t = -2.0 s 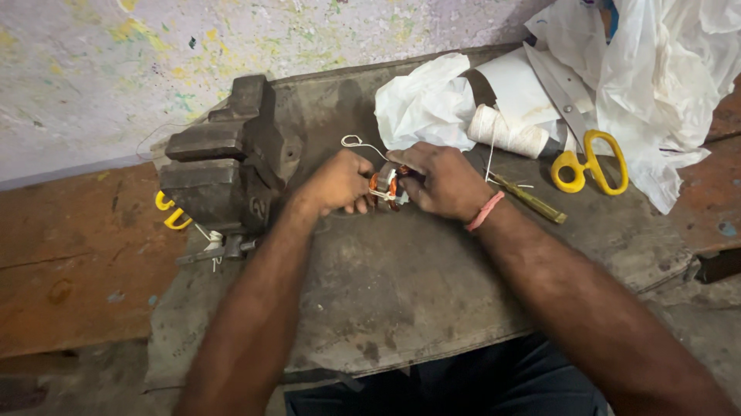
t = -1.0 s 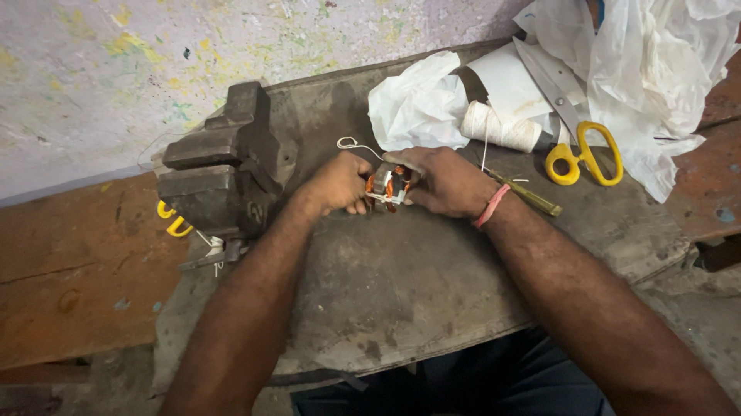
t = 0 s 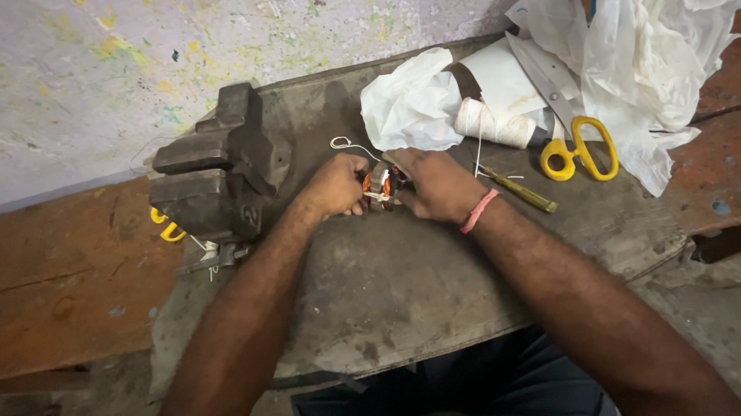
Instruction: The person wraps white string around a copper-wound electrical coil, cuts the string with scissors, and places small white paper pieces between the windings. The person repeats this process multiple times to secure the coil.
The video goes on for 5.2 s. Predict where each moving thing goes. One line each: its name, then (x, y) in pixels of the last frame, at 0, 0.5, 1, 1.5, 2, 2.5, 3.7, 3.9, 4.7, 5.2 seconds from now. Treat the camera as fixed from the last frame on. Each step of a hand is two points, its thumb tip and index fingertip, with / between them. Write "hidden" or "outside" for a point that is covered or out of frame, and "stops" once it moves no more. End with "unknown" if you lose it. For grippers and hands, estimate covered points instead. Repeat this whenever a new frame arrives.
left hand: (358, 189)/(372, 187) (363, 196)/(370, 184) (364, 192)/(368, 172) (371, 203)/(377, 142) (378, 208)/(381, 145) (368, 196)/(373, 142) (377, 144)/(373, 125) (374, 140)/(372, 126) (378, 147)/(377, 133) (359, 136)/(361, 130)
right hand: (399, 196)/(385, 153) (404, 201)/(384, 163) (400, 201)/(375, 147) (400, 202)/(382, 147) (401, 199)/(387, 150) (397, 197)/(382, 148) (398, 204)/(390, 192) (386, 211)/(366, 183) (384, 210)/(379, 194) (423, 175)/(423, 156)

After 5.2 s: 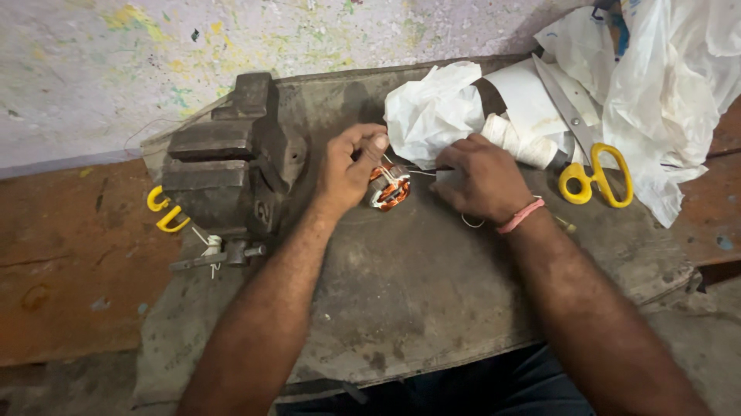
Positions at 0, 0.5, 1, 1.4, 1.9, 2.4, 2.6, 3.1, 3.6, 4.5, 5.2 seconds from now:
large yellow-handled scissors: (582, 140) (582, 140) (582, 140) (586, 144) (475, 200) (442, 175) (442, 174) (437, 164) (437, 166) (437, 168) (454, 160)
small white paper strip: (447, 176) (437, 173) (381, 127) (367, 115) (362, 106) (388, 57) (402, 67) (397, 65) (396, 65) (394, 67) (379, 82)
left hand: (384, 139)/(384, 132) (426, 184)/(419, 152) (360, 122)/(358, 121) (358, 118)/(356, 99) (357, 114)/(350, 92) (380, 67)/(370, 49) (391, 78)/(386, 58) (387, 79)/(382, 57) (388, 79)/(383, 60) (386, 81)/(381, 61) (377, 81)/(381, 58)
right hand: (444, 185)/(446, 166) (446, 170)/(445, 163) (539, 111)/(550, 106) (575, 183)/(597, 148) (477, 221)/(478, 162) (471, 224)/(452, 181) (464, 226)/(449, 180) (462, 224)/(447, 175) (463, 225)/(451, 175) (463, 227)/(450, 179) (480, 220)/(462, 173)

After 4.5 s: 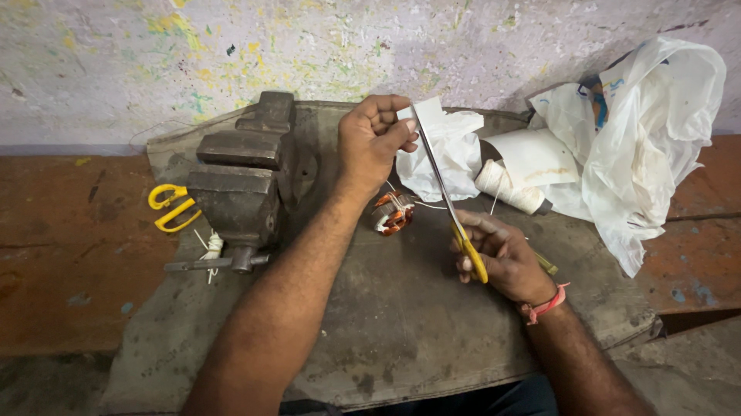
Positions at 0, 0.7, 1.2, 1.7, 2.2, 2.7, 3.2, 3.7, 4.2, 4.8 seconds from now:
large yellow-handled scissors: (448, 203) (468, 198) (450, 208) (448, 208) (450, 208) (448, 207) (447, 206) (462, 201) (463, 207) (494, 201)
small white paper strip: (418, 112) (403, 122) (406, 121) (405, 121) (406, 122) (406, 123) (404, 122) (399, 135) (368, 218) (371, 222)
left hand: (410, 123)/(407, 105) (401, 121)/(408, 103) (404, 122)/(399, 101) (403, 123)/(402, 112) (404, 123)/(403, 111) (404, 124)/(402, 112) (402, 123)/(402, 112) (394, 134)/(399, 123) (365, 213)/(364, 208) (369, 218)/(365, 206)
right hand: (463, 260)/(453, 216) (483, 254)/(466, 211) (467, 266)/(456, 219) (466, 263)/(455, 219) (469, 265)/(457, 220) (466, 265)/(455, 220) (465, 264)/(455, 220) (469, 242)/(463, 209) (469, 245)/(462, 213) (488, 242)/(488, 205)

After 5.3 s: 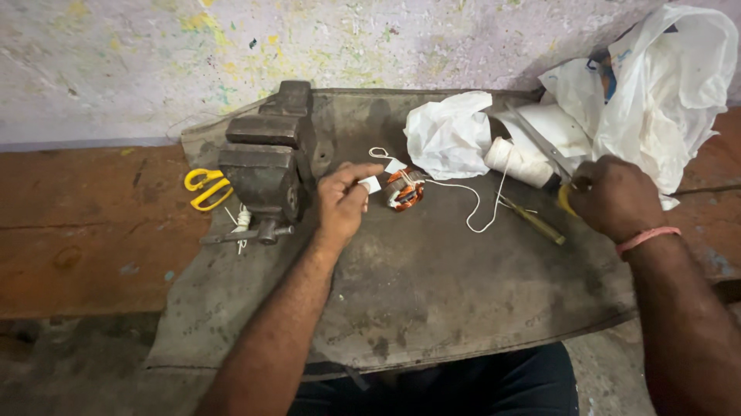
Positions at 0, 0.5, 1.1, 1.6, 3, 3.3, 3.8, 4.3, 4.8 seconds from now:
small white paper strip: (369, 184) (416, 225) (446, 201) stops
left hand: (365, 186)/(377, 171) (410, 227)/(409, 219) (408, 185)/(410, 156) (421, 167)/(421, 157) (428, 172)/(426, 151) (427, 174)/(426, 151) (429, 175)/(428, 153) (428, 178)/(414, 135) (427, 172)/(421, 139)
right hand: (571, 189)/(577, 183) (429, 241)/(433, 217) (446, 207)/(445, 196) (449, 208)/(432, 189) (441, 206)/(429, 190) stops

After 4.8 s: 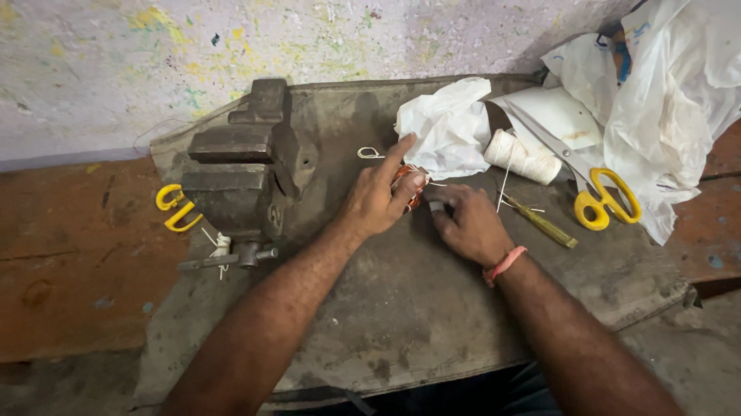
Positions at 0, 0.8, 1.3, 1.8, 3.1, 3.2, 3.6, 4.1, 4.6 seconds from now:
small white paper strip: (437, 206) (436, 207) (438, 199) hidden (422, 190) (423, 190) (421, 194) hidden hidden
left hand: (418, 176)/(410, 136) (417, 173)/(414, 134) (415, 171)/(413, 142) (408, 170)/(415, 141) (407, 168)/(409, 146) stops
right hand: (438, 211)/(425, 196) (437, 213)/(420, 198) (434, 207)/(433, 189) (440, 202)/(438, 199) (426, 201)/(428, 194) stops

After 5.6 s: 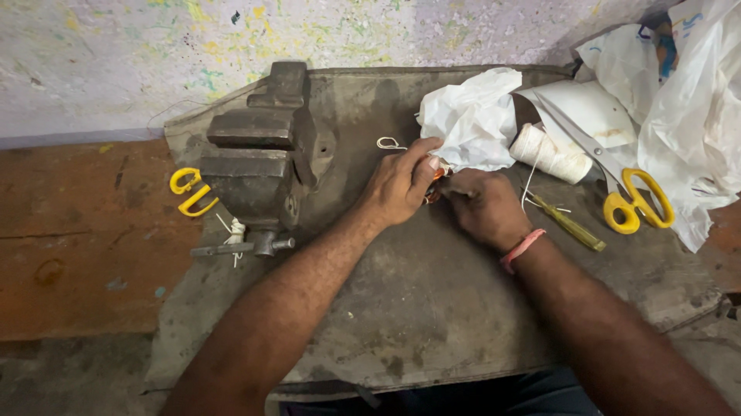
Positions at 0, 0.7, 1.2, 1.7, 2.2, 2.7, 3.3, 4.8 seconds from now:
left hand: (432, 160)/(436, 142) (433, 160)/(437, 141) (432, 161)/(435, 136) (434, 162)/(427, 136) (437, 165)/(425, 150) (441, 164)/(426, 160) (439, 169)/(424, 162) (441, 175)/(425, 148)
right hand: (448, 196)/(439, 189) (455, 200)/(434, 188) (448, 193)/(442, 190) (448, 191)/(443, 185) (455, 194)/(437, 184) (447, 188)/(459, 174) (443, 181)/(454, 170) (460, 174)/(468, 149)

